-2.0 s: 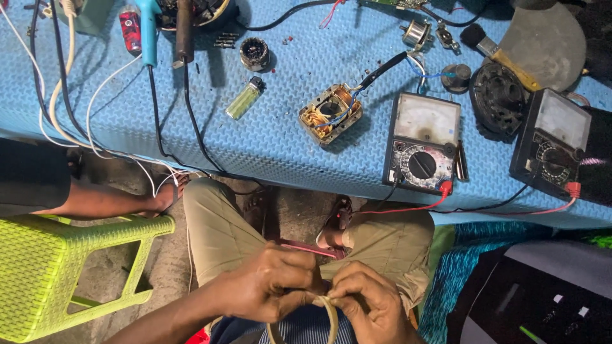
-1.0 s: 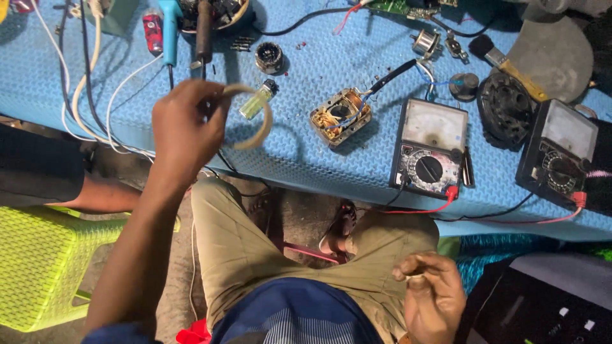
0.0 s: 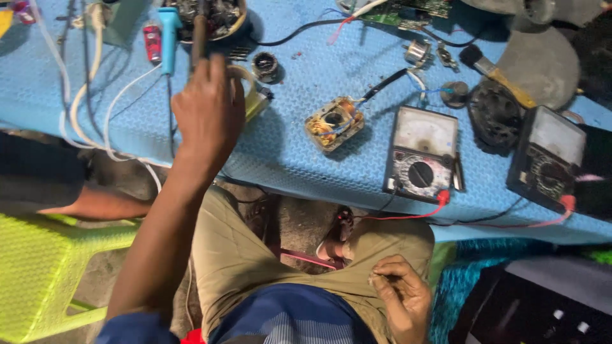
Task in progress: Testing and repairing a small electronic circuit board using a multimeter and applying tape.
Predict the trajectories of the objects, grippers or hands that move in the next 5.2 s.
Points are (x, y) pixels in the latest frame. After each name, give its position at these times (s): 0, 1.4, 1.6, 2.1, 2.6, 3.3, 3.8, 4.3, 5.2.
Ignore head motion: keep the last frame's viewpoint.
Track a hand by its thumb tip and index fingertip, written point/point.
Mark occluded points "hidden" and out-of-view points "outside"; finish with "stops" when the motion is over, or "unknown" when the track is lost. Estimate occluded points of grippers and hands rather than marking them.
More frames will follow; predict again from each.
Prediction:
yellow-green lighter: (256, 102) (391, 258) (493, 243) outside hidden hidden hidden hidden hidden
small piece of masking tape: (375, 279) hidden hidden hidden hidden (379, 278) (325, 277) (313, 213) (356, 140)
left hand: (233, 86)/(221, 67) (364, 260)/(373, 248) (365, 256)/(377, 231) (326, 256)/(333, 241) (312, 257)/(319, 248) (345, 258)/(356, 251) (322, 268)/(325, 265) (302, 214)/(302, 207) (327, 134)/(333, 126)
right hand: (376, 278)/(375, 276) (383, 280)/(375, 274) (489, 276)/(486, 272) outside outside (385, 275)/(396, 210) (319, 275)/(332, 208) (316, 233)/(327, 201) (366, 141)/(357, 137)

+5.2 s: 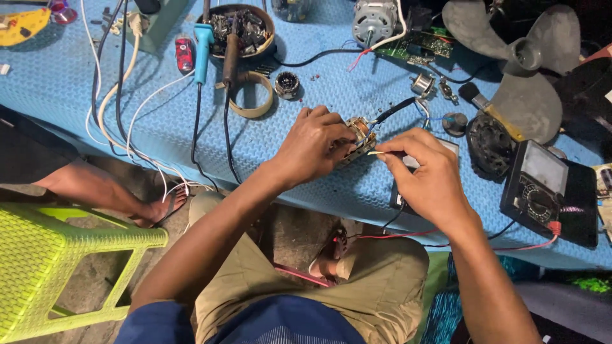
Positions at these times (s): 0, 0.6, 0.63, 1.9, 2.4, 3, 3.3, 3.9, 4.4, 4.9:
small piece of masking tape: (377, 153) (361, 136) (361, 136) (351, 132) (354, 135) (352, 135) (354, 138) (356, 131) stops
left hand: (347, 147)/(353, 140) (349, 134)/(352, 123) (349, 135)/(352, 122) (346, 132)/(349, 126) (350, 139)/(352, 123) (347, 135)/(348, 132) stops
right hand: (385, 155)/(378, 150) (369, 138)/(366, 133) (368, 137)/(366, 133) (357, 133)/(356, 126) (357, 133)/(356, 131) (358, 134)/(355, 132) (362, 134)/(357, 133) (361, 135)/(358, 116) (369, 132)/(362, 115) (358, 139)/(358, 117)

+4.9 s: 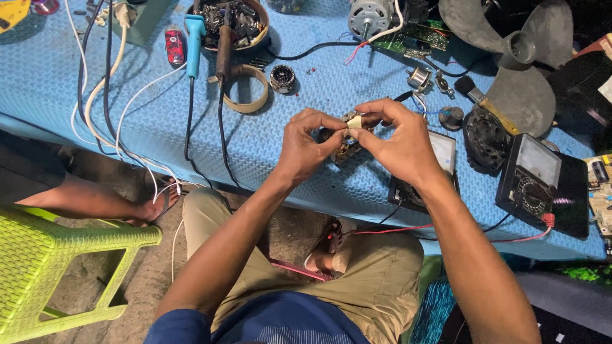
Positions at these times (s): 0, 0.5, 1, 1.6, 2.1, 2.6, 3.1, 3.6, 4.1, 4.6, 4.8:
small piece of masking tape: (355, 122) (353, 124) (348, 129) (342, 132) (350, 134) (347, 133) (351, 133) stops
left hand: (344, 130)/(343, 126) (344, 134)/(337, 119) (345, 133)/(338, 118) (345, 132)/(337, 116) (343, 131)/(334, 117) (345, 133)/(335, 118) (349, 138)/(337, 127) (346, 132)/(338, 131) (348, 136)/(338, 127) (350, 138)/(357, 121) (349, 140)/(359, 122)
right hand: (357, 134)/(357, 113) (354, 133)/(353, 113) (356, 131)/(347, 125) (365, 130)/(349, 128) (357, 127)/(355, 127) (356, 132)/(352, 134) (361, 135)/(357, 127) (357, 133)/(357, 134) (354, 135)/(353, 131) (363, 127)/(357, 128) (365, 128)/(360, 128)

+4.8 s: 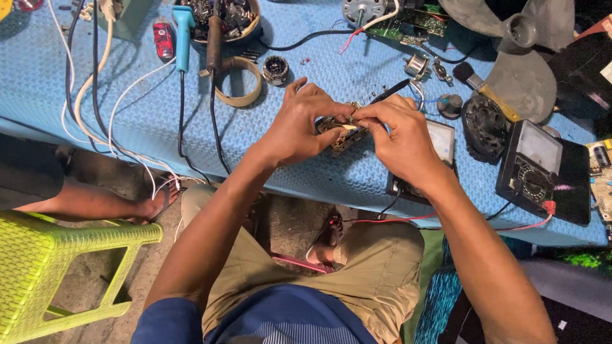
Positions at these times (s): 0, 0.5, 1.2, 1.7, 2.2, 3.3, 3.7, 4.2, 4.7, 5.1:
small piece of masking tape: (349, 126) (352, 119) (354, 125) (350, 130) (350, 130) (350, 132) (349, 133) (349, 136) (344, 139) (337, 143)
left hand: (345, 132)/(354, 113) (347, 125)/(351, 116) (347, 128)/(353, 123) (348, 130)/(351, 126) (345, 127)/(350, 122) (343, 141)/(342, 118) (339, 129)/(339, 121) (341, 131)/(338, 123) (342, 131)/(338, 124) (339, 137)/(342, 126)
right hand: (361, 118)/(355, 118) (366, 130)/(363, 123) (370, 124)/(365, 117) (363, 129)/(354, 122) (359, 128)/(357, 122) (360, 126)/(353, 120) (359, 130)/(357, 123) (354, 136)/(356, 122) (348, 141)/(350, 125) (343, 139)/(348, 131)

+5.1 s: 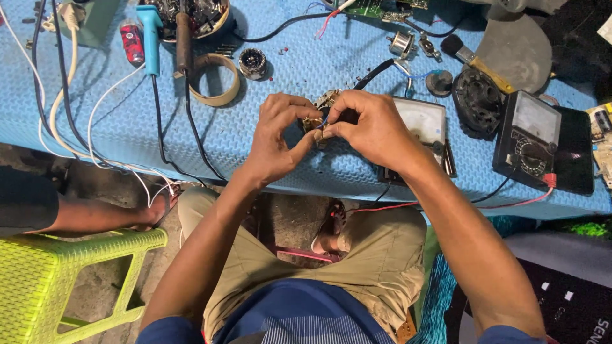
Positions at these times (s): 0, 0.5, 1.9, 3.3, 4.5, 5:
right hand: (326, 130)/(330, 121) (332, 126)/(330, 123) (331, 122)/(326, 129) (325, 128)/(323, 130) (334, 129)/(324, 130) (337, 125)/(328, 130)

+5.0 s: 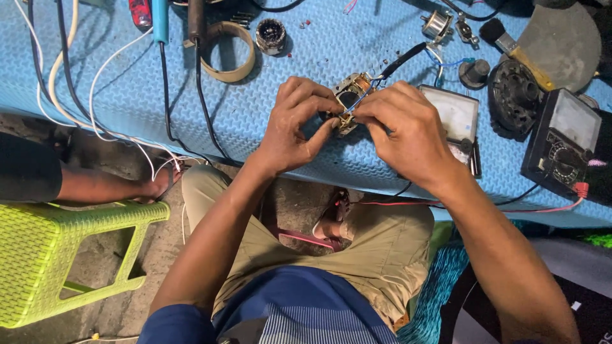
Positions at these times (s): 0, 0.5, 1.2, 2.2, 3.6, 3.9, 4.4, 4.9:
left hand: (339, 115)/(343, 112) (340, 116)/(343, 113) (341, 124)/(349, 122) (358, 140)/(338, 87) (363, 135)/(352, 81) (344, 116)/(337, 80) (319, 89)/(326, 72) (322, 87)/(327, 74)
right hand: (363, 113)/(352, 118) (363, 108)/(355, 109) (361, 109)/(354, 111) (424, 162)/(430, 163) (430, 249)/(430, 243) (500, 187)/(505, 184) (475, 40)/(481, 24) (462, 32)/(468, 26)

